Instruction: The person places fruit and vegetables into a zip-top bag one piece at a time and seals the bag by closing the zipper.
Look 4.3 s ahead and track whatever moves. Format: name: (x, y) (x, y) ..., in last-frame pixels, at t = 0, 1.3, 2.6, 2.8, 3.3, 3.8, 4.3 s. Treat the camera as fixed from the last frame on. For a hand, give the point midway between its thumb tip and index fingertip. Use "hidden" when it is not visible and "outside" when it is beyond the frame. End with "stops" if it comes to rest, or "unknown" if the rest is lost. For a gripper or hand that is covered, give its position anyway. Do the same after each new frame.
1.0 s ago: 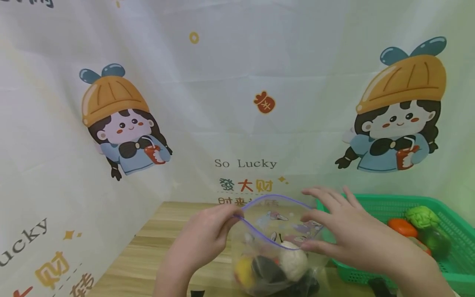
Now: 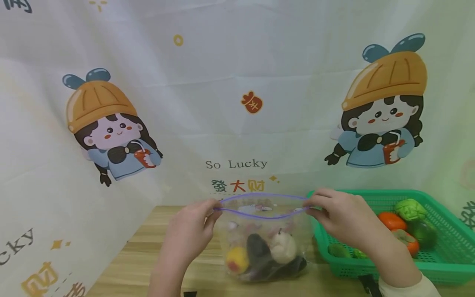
purple onion: hidden (355, 228) (342, 215) (337, 211) (320, 170) (285, 171) (260, 217)
right hand: (295, 207) (323, 192) (329, 216) (323, 209) (302, 172) (270, 174) (252, 204)

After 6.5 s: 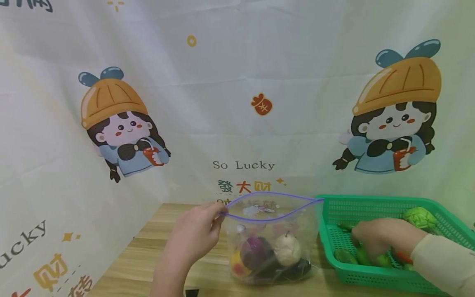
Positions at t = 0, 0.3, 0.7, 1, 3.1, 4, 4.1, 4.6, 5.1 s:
light green cabbage: hidden (356, 225) (303, 178) (276, 191) (273, 250) stops
dark green round vegetable: (345, 257) (345, 257) (345, 257) (345, 257) hidden hidden (342, 242) (339, 216) (340, 200)
left hand: (220, 212) (220, 213) (229, 216) stops

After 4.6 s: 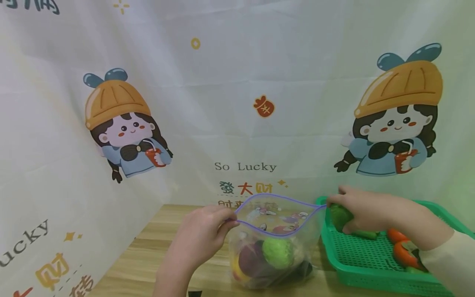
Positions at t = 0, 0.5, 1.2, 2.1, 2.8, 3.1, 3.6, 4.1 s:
dark green round vegetable: (341, 217) (342, 201) (305, 209) (303, 239) stops
left hand: (232, 218) (232, 218) (237, 219) (229, 215) (227, 214) (230, 210) (233, 207) (235, 212)
right hand: (322, 215) (321, 194) (284, 202) (301, 206) (297, 220) (292, 210) (288, 205) (291, 208)

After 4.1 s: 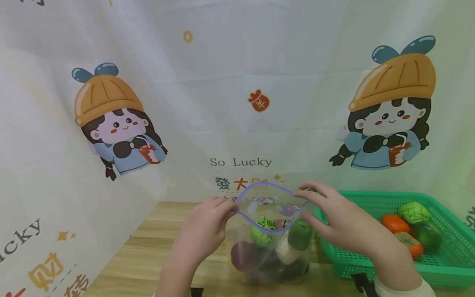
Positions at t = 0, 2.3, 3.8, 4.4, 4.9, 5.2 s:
clear zip-top bag with purple zipper: (270, 234) (270, 235) (269, 244) (268, 243) (268, 247) (268, 247)

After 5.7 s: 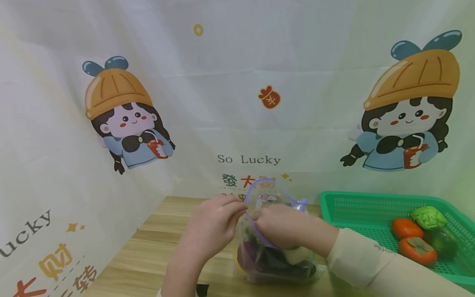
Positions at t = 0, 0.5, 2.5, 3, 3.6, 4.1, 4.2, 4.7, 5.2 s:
clear zip-top bag with purple zipper: (275, 248) (277, 234) (278, 235) (278, 234) (285, 236) (284, 240) stops
plump green pepper with stem: hidden hidden hidden (359, 184) (283, 192) (304, 231) (306, 234) (312, 244) (314, 246)
left hand: (240, 205) (239, 205) (238, 206) (241, 210) (269, 228) (269, 231) (270, 233) stops
right hand: (257, 226) (269, 195) unknown

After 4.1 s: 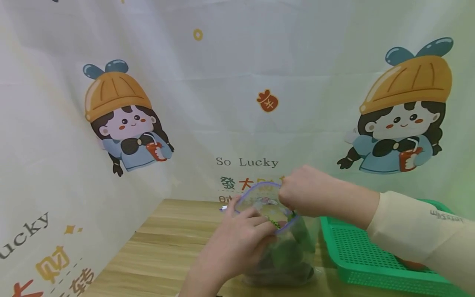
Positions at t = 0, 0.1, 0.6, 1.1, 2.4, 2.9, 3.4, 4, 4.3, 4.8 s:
plump green pepper with stem: (301, 232) (304, 236) (310, 245) (312, 248) (312, 251) (312, 251) (312, 251) (312, 251) (312, 251) hidden
orange persimmon: (412, 263) (412, 263) (412, 263) (412, 263) (412, 263) (417, 258) (374, 223) (320, 179) (289, 207) (291, 235)
left hand: (267, 232) (268, 234) (269, 236) (268, 237) (248, 214) (242, 209) (241, 209) (241, 207) (241, 206) (246, 211)
right hand: (286, 200) (289, 203) (293, 208) (297, 213) (366, 210) (381, 243) unknown

